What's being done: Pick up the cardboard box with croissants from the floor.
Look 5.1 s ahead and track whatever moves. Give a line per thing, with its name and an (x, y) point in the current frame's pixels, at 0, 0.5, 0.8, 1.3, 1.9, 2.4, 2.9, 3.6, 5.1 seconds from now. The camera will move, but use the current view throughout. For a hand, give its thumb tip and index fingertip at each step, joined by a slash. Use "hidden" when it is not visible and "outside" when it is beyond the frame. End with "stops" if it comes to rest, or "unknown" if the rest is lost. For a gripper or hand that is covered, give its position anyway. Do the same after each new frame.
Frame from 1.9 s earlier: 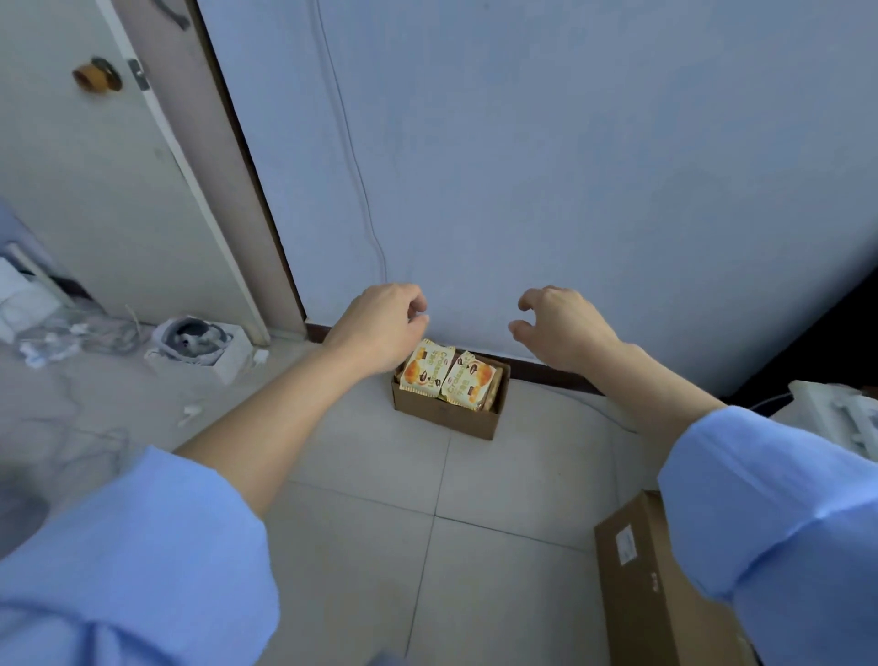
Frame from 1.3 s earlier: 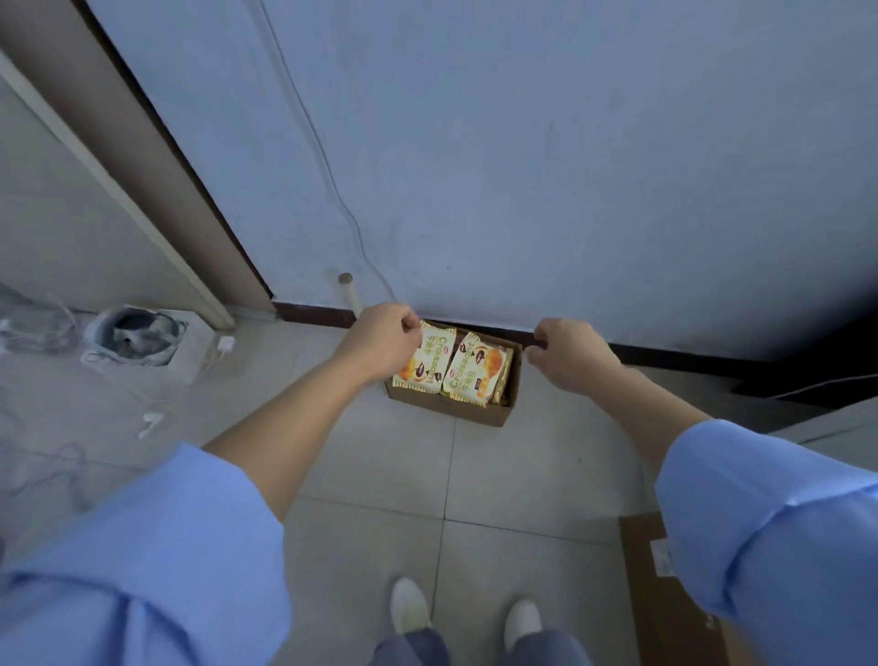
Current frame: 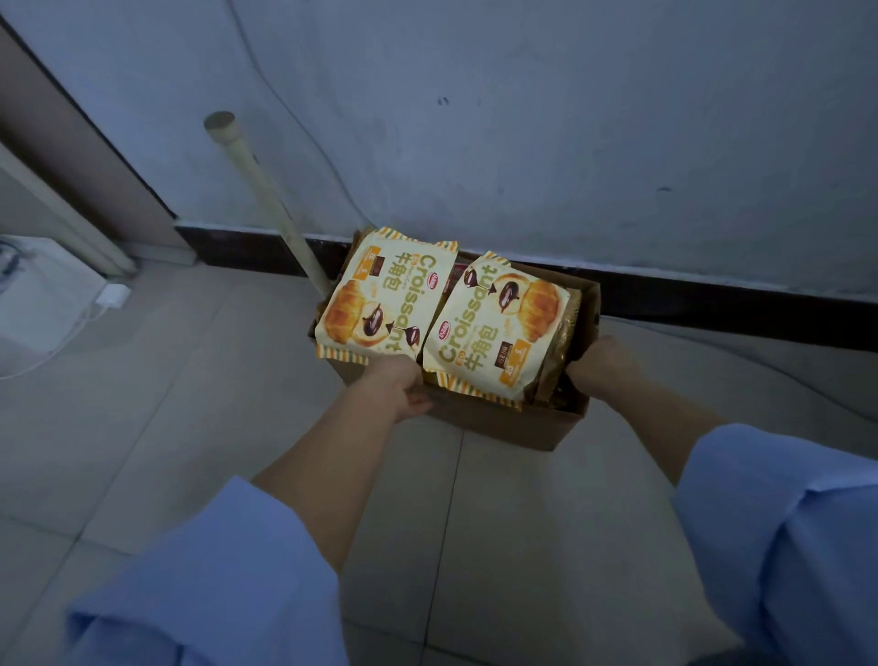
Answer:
open brown cardboard box: (460, 354) (461, 354) (462, 353) (466, 358) (467, 385) (409, 387) outside hidden hidden
cream croissant bag: (497, 330) (497, 330) (500, 331) (511, 337) (522, 380) (462, 355) outside hidden hidden
cream croissant bag: (388, 298) (385, 300) (383, 301) (391, 317) (390, 377) (305, 376) outside hidden hidden
left hand: (414, 388)/(418, 371) (430, 379)/(432, 376) (441, 374)/(436, 373) (325, 388)/(330, 383) (319, 391)/(322, 401) (206, 407)/(217, 418) outside unknown
right hand: (571, 371)/(587, 360) (577, 387)/(574, 389) (571, 396)/(567, 393) (592, 392)/(592, 389) (601, 403)/(597, 401) (571, 369)/(560, 368) outside unknown

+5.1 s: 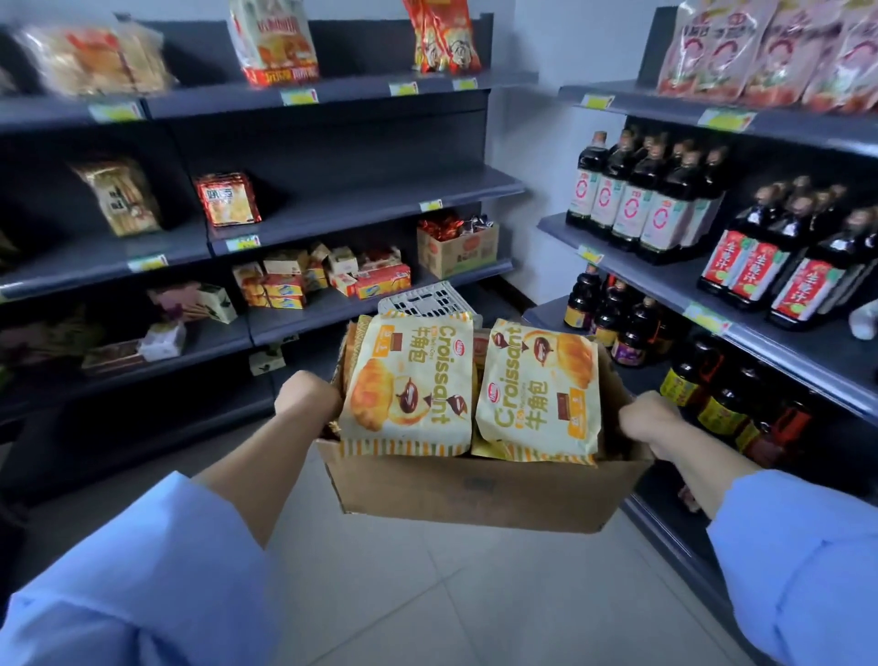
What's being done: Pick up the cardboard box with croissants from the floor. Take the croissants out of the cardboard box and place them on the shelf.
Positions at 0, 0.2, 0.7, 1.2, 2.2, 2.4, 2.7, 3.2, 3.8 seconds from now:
open brown cardboard box: (479, 437) (468, 392) (455, 336) (444, 301) (426, 305) stops
cream croissant bag: (538, 391) (513, 334) (495, 264) (469, 230) (444, 242) (441, 248) (445, 254) (442, 240) (443, 244)
cream croissant bag: (409, 384) (404, 326) (415, 264) (404, 233) (399, 254) (397, 260) (400, 267) (403, 250) (403, 250)
left hand: (330, 397)/(332, 412) (334, 339)/(337, 348) (367, 270)/(366, 281) (362, 248)/(364, 249) (371, 262)/(375, 271) (368, 266)/(373, 272) (369, 273)/(372, 281) (382, 242)/(383, 245) (403, 247)/(391, 257)
right hand: (633, 417)/(632, 424) (594, 361)/(596, 365) (553, 280)/(553, 285) (516, 241)/(517, 248) (479, 244)/(478, 249) (474, 250)/(473, 256) (472, 251)/(473, 256) (450, 220)/(454, 229) (444, 245)/(435, 225)

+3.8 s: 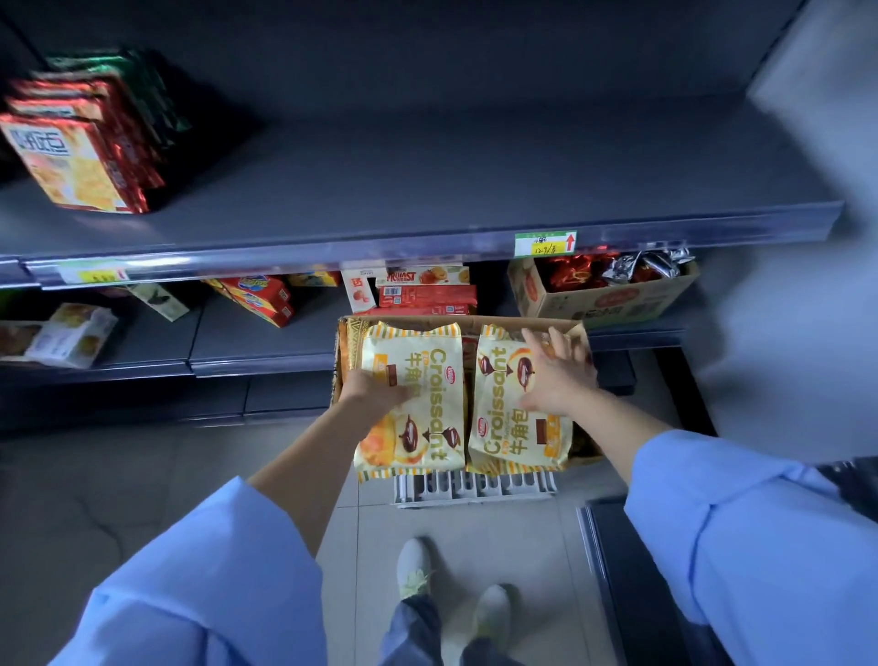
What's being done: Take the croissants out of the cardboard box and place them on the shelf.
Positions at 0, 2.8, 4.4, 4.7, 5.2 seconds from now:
cream croissant bag: (521, 398) (715, 88) hidden (724, 35) (724, 35)
cream croissant bag: (412, 398) (623, 118) (713, 108) (718, 94) (731, 92)
left hand: (417, 387)/(391, 385) (634, 108)/(642, 81) (633, 144)/(640, 130) (612, 151)/(617, 136) (440, 318)/(436, 322)
right hand: (523, 406)/(527, 325) (792, 30)/(779, 35) (783, 62)/(802, 27) (765, 58)/(778, 30) (526, 316)/(525, 320)

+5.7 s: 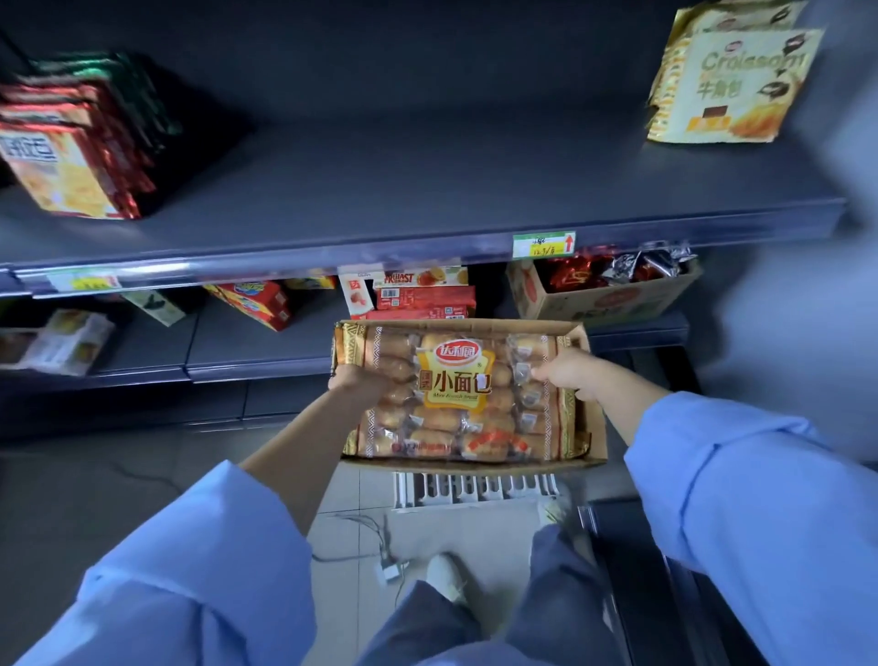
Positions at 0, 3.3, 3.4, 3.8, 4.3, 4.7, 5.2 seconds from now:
clear and gold pack of small bread rolls: (460, 393) (269, 113) stops
right hand: (529, 372)/(555, 365) (350, 176)/(347, 179) (382, 232)/(381, 235) (480, 367)/(483, 365) (494, 382)/(500, 383) (499, 395)/(505, 368) (515, 396)/(501, 363)

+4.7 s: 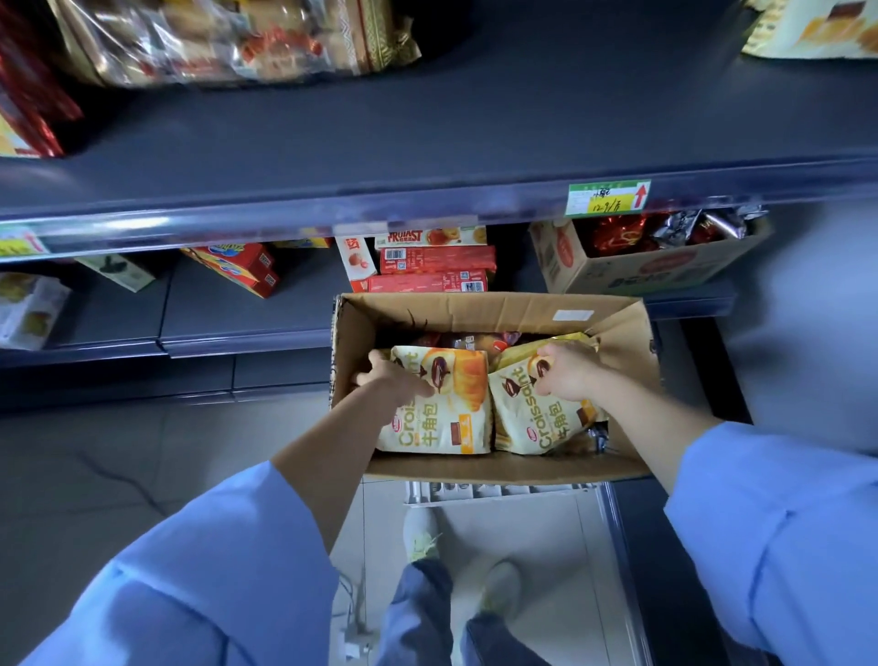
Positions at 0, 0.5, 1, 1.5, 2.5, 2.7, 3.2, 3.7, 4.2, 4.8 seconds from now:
cream croissant bag: (546, 398) (540, 405) (547, 416) (648, 326) outside (865, 55) (804, 66) (837, 17) (830, 20) (830, 20)
cream croissant bag: (435, 400) (428, 390) (436, 371) (481, 264) (670, 103) (672, 98) (652, 137) (738, 111) (803, 103) (784, 126)
left hand: (434, 388)/(373, 354) (419, 369)/(381, 306) (434, 358)/(389, 322) (503, 231)/(421, 168) outside outside (773, 15)/outside outside outside (863, 59)/(796, 7)
right hand: (538, 387)/(542, 351) (553, 384)/(534, 342) (554, 374)/(559, 389) (729, 297)/(757, 296) outside outside outside outside outside outside

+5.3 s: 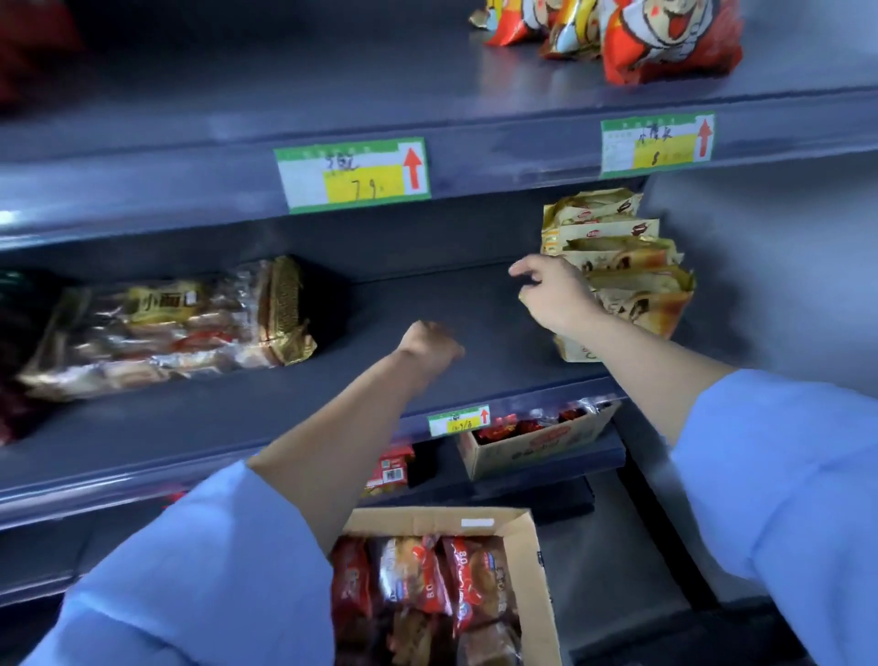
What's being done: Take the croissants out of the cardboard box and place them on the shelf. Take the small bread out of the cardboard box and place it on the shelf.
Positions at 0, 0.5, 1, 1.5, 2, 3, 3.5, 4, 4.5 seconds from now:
red wrapped bun packet: (348, 577) (348, 577) (348, 577) (347, 574) (345, 572) (329, 618) (323, 580) (356, 395) (368, 349)
red wrapped bun packet: (412, 574) (412, 574) (412, 574) (404, 573) (401, 581) (375, 656) (406, 605) (438, 436) (456, 310)
left hand: (461, 353)/(461, 346) (321, 483)/(324, 483) (334, 597)/(332, 574) (339, 630)/(363, 576) (351, 596)/(353, 579) (339, 592)/(349, 592) (312, 540)/(305, 539) (308, 384)/(304, 381) (329, 337)/(325, 330)
right hand: (525, 290)/(506, 274) (393, 466)/(386, 467) (397, 586)/(411, 559) (402, 588)/(430, 579) (401, 571)/(422, 568) (397, 625)/(371, 615) (451, 562)/(417, 558) (459, 410)/(455, 413) (487, 317)/(494, 318)

